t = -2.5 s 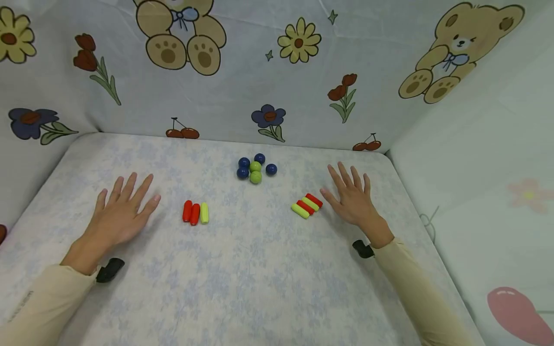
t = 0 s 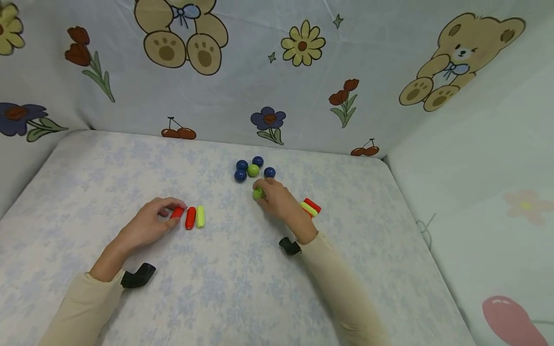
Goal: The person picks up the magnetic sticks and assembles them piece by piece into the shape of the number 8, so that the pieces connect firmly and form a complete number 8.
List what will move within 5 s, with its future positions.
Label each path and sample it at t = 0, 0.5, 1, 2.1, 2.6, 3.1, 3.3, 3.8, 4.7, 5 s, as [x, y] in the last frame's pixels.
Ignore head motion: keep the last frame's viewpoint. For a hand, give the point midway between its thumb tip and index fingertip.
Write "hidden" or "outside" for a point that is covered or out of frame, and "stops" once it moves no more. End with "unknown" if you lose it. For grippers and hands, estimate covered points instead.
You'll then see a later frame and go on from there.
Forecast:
red magnetic stick: [177, 214] [173, 213] [174, 208] [242, 203] [247, 204] stops
green magnetic ball: [259, 194] [264, 201] stops
blue magnetic ball: [240, 176] [240, 176] [240, 176] [240, 176] [240, 176] [240, 176] [240, 176] [240, 176] [237, 182] [232, 187]
left hand: [184, 215] [182, 212] [184, 208] [248, 206] [252, 205] [254, 206] [254, 206] [241, 186] [242, 183] [239, 187]
right hand: [259, 195] [264, 203] [264, 204] stops

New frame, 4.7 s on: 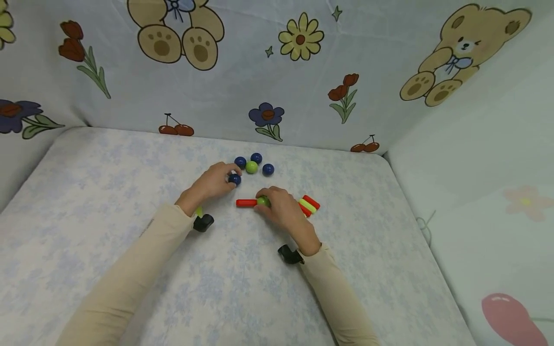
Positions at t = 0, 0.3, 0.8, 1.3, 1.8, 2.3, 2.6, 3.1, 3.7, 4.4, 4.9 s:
blue magnetic ball: [235, 180] [230, 184] [227, 192] [228, 197] stops
yellow-green magnetic stick: [199, 212] [199, 212] [199, 212] [199, 212] [199, 212] [199, 212] [199, 212] [199, 212] [203, 211] [210, 211] [220, 213]
left hand: [240, 181] [237, 184] [235, 192] [236, 199] [237, 199] [235, 199] [225, 201] [212, 214] [208, 219] [213, 216] [221, 218]

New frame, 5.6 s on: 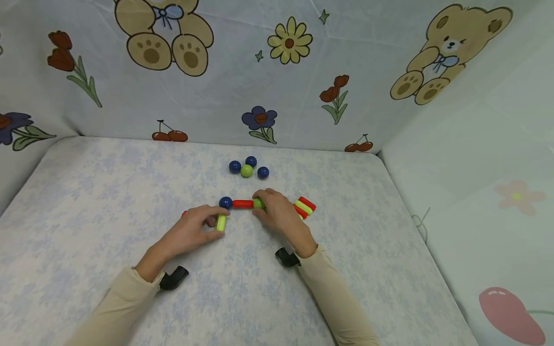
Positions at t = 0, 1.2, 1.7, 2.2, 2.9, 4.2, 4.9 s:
blue magnetic ball: [263, 172] [263, 172] [263, 172] [264, 178] [264, 190] [231, 236] [225, 236]
right hand: [255, 206] [259, 194] [266, 175] [263, 178] [262, 191] [229, 239] [228, 240]

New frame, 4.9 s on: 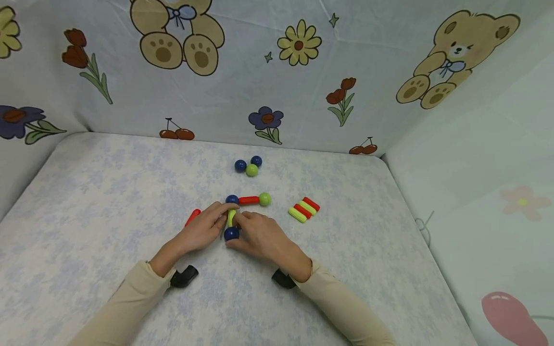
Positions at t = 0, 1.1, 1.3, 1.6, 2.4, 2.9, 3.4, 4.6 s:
yellow-green magnetic stick: [297, 215] [295, 214] [296, 213] [292, 215] [273, 221] [256, 225] [245, 231] [247, 230]
left hand: [235, 213] [241, 227] [240, 226] [240, 226] [240, 227] [240, 231] stops
right hand: [234, 238] [292, 214] [294, 214] [294, 216] [274, 223] [257, 228] [246, 233] [257, 214]

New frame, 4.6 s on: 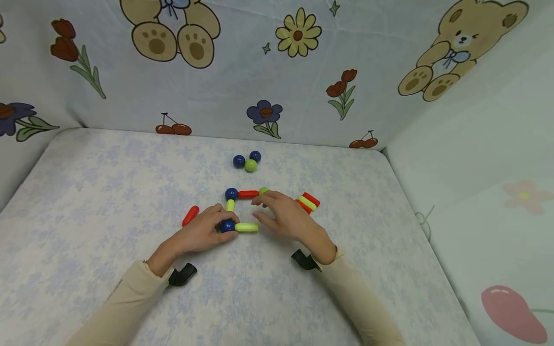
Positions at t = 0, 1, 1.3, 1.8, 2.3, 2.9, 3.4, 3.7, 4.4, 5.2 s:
green magnetic ball: [250, 165] [249, 166] [253, 171] [265, 178] [277, 184] [272, 213] [267, 224] [264, 225] stops
right hand: [256, 212] [252, 167] [254, 172] [264, 179] [275, 186] [271, 216] [265, 227] [262, 229] [267, 223] [297, 206]

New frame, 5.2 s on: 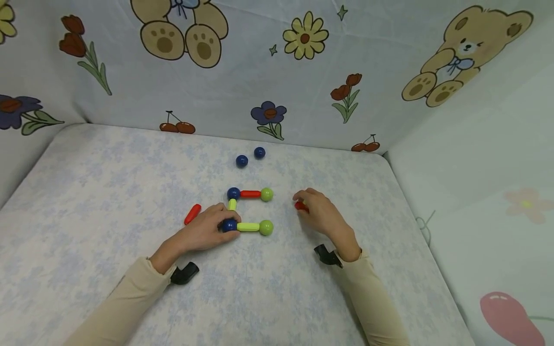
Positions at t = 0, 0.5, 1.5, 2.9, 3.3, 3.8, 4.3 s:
red magnetic stick: [300, 207] [299, 210] [269, 206] stops
left hand: [242, 231] [242, 231] [242, 231] [242, 230] [243, 231] [234, 221] [205, 218]
right hand: [299, 207] [299, 212] [269, 202] [270, 198] [268, 202] [264, 212] [265, 210]

